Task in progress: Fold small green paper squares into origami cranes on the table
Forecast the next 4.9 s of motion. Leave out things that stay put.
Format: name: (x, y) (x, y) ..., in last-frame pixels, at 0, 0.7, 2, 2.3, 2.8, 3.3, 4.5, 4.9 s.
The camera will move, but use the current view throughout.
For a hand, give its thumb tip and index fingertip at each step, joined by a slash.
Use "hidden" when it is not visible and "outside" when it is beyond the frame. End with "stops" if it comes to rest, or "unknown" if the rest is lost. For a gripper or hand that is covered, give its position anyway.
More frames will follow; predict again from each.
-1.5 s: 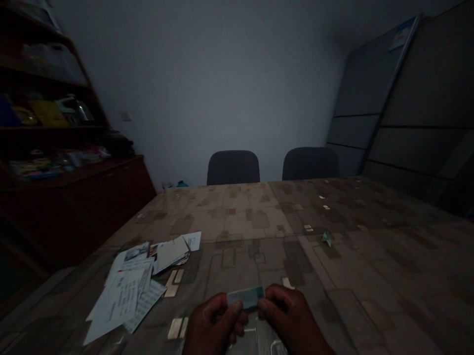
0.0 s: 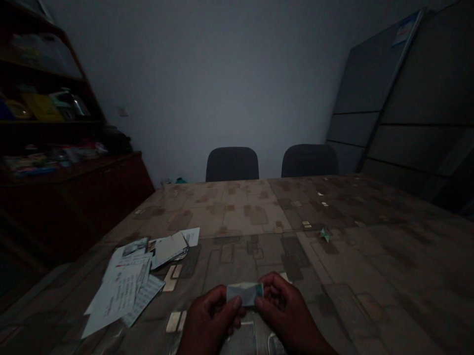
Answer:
small green and white folded paper: (245, 294) (246, 285) (246, 283) (247, 286) (247, 284) (246, 293) (246, 286) (246, 285)
left hand: (244, 294)/(240, 307) (237, 288)/(231, 294) (237, 291)/(231, 297) (239, 292)/(232, 299) (239, 290)/(231, 291) (244, 293)/(239, 305) (237, 286)/(235, 296) (239, 285)/(234, 294)
right hand: (255, 299)/(258, 295) (260, 289)/(266, 286) (260, 287)/(262, 287) (260, 284)/(262, 288) (259, 281)/(259, 287) (253, 298)/(256, 300) (260, 282)/(261, 291) (260, 281)/(262, 290)

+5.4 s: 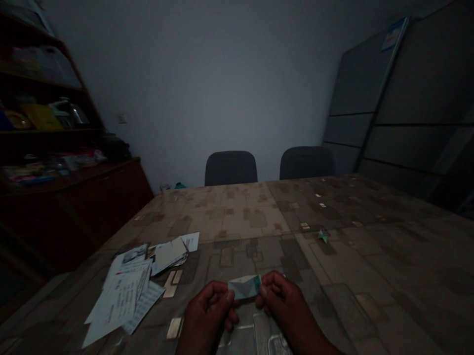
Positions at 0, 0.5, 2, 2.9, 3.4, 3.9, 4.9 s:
small green and white folded paper: (244, 287) (245, 287) (248, 302) (249, 301) (248, 301) (250, 296) (245, 293)
left hand: (237, 287)/(233, 298) (237, 288)/(232, 299) (245, 302)/(239, 305) (248, 302)/(249, 300) (249, 303)/(240, 304) (252, 316)/(240, 292) (241, 297)/(228, 290)
right hand: (257, 283)/(260, 294) (258, 286)/(262, 297) (254, 302)/(253, 305) (251, 306)/(253, 306) (252, 307)/(250, 299) (255, 300)/(257, 304) (257, 299)/(258, 296)

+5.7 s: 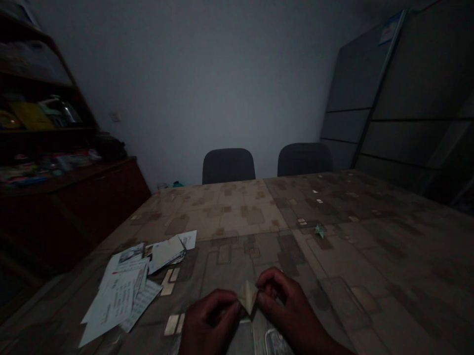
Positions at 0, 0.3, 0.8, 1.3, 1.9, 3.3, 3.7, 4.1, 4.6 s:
left hand: (240, 302)/(243, 309) (239, 300)/(240, 307) (243, 302)/(244, 306) (243, 304)/(247, 314) (240, 294)/(238, 302) stops

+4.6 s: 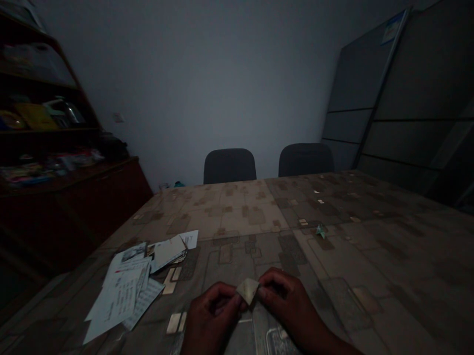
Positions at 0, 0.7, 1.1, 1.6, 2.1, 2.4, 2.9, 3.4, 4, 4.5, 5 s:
small green and white folded paper: (248, 291) (249, 296) (249, 294) (249, 295) (250, 296) (249, 293) (246, 296) (251, 296) (254, 307) (254, 305) (255, 302)
left hand: (242, 294)/(242, 304) (243, 297)/(244, 303) (243, 296)/(243, 303) (243, 296)/(244, 304) (249, 296)/(249, 305) (250, 299)/(250, 296) (247, 299)/(242, 291) (251, 300)/(247, 316) (251, 303)/(245, 317) (252, 300)/(249, 309) (256, 304)/(246, 311)
right hand: (259, 291)/(258, 296) (255, 293)/(254, 298) (258, 292)/(256, 296) (257, 293)/(255, 298) (255, 298)/(253, 295) (256, 293)/(256, 290) (251, 298)/(255, 295) (256, 288)/(260, 296) (254, 294)/(257, 303) (256, 286)/(261, 296) (256, 284)/(260, 296)

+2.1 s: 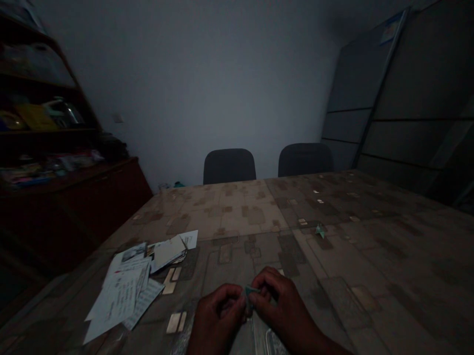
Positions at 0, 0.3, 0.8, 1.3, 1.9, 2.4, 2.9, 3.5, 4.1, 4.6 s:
small green and white folded paper: (250, 296) (249, 293) (246, 295) (250, 296) (253, 307) (254, 304) (255, 301) (259, 325) (260, 334) (262, 331)
left hand: (249, 295)/(248, 305) (249, 298)/(249, 296) (247, 298)/(241, 291) (250, 300)/(246, 315) (250, 303)/(245, 316) (251, 299)/(248, 309) (255, 303)/(245, 310) (254, 326)/(253, 321) (243, 348)/(256, 333) (252, 338)/(254, 344)
right hand: (254, 298)/(252, 295) (255, 293)/(256, 289) (251, 297)/(254, 294) (255, 287)/(260, 296) (254, 293)/(257, 303) (255, 286)/(260, 295) (255, 284)/(259, 295) (271, 304)/(262, 315) outside/(258, 334) (268, 354)/(258, 333)

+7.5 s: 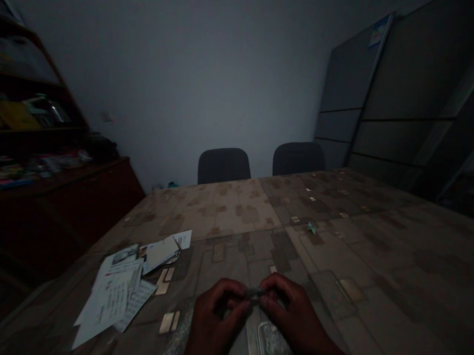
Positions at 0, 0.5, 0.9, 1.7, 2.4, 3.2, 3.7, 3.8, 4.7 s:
left hand: (248, 301)/(244, 300) (250, 300)/(246, 305) (250, 297)/(242, 303) (249, 301)/(245, 302) (242, 289)/(242, 287) (240, 293)/(238, 298) (250, 299)/(249, 305) (250, 298)/(248, 303) (256, 299)/(249, 293)

